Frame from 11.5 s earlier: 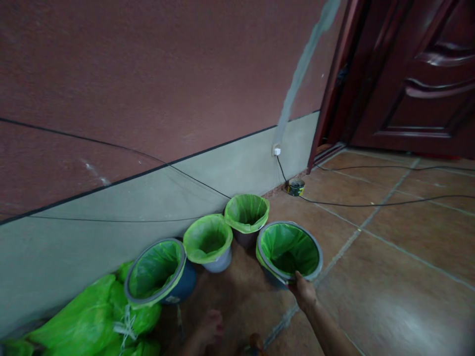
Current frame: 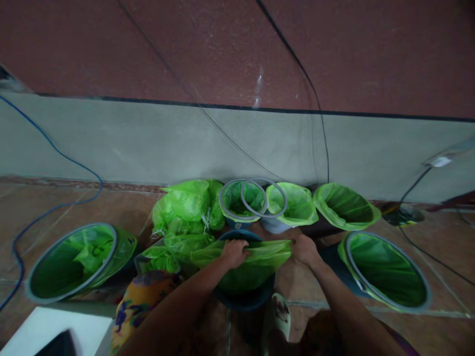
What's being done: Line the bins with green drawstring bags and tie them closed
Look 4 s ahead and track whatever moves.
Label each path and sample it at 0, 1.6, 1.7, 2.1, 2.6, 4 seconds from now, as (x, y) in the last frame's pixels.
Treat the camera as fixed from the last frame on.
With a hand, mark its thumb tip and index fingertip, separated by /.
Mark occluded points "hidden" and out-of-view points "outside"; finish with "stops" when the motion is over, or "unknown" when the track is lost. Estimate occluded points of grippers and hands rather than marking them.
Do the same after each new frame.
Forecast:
green drawstring bag: (245, 263) (241, 256) (238, 257) (229, 261) (231, 265) (234, 267)
left hand: (250, 253)/(249, 248) (231, 227)/(235, 230) (231, 225)/(235, 229) (234, 215)/(237, 214) (242, 213)/(248, 212) (241, 241)/(245, 243)
right hand: (292, 244)/(287, 243) (245, 260)/(242, 262) unknown

